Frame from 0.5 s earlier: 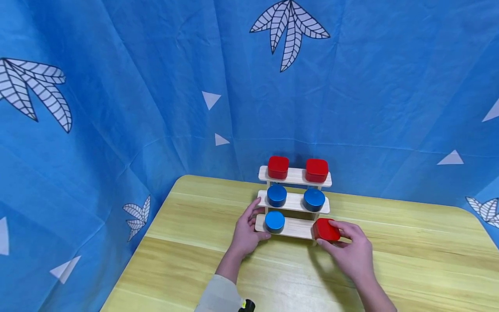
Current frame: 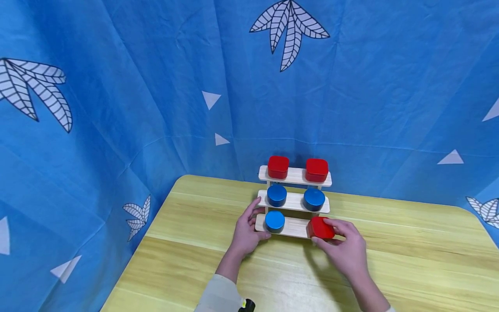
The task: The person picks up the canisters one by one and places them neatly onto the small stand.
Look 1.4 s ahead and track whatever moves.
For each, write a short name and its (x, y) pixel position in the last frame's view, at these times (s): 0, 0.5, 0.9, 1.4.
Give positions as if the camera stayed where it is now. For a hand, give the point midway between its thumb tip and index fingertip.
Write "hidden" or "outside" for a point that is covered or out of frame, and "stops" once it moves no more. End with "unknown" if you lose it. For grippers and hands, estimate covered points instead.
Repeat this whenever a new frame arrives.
red square canister: (321, 229) (316, 227) (313, 225) (312, 225)
right hand: (319, 226) (314, 226) (310, 225) (309, 225)

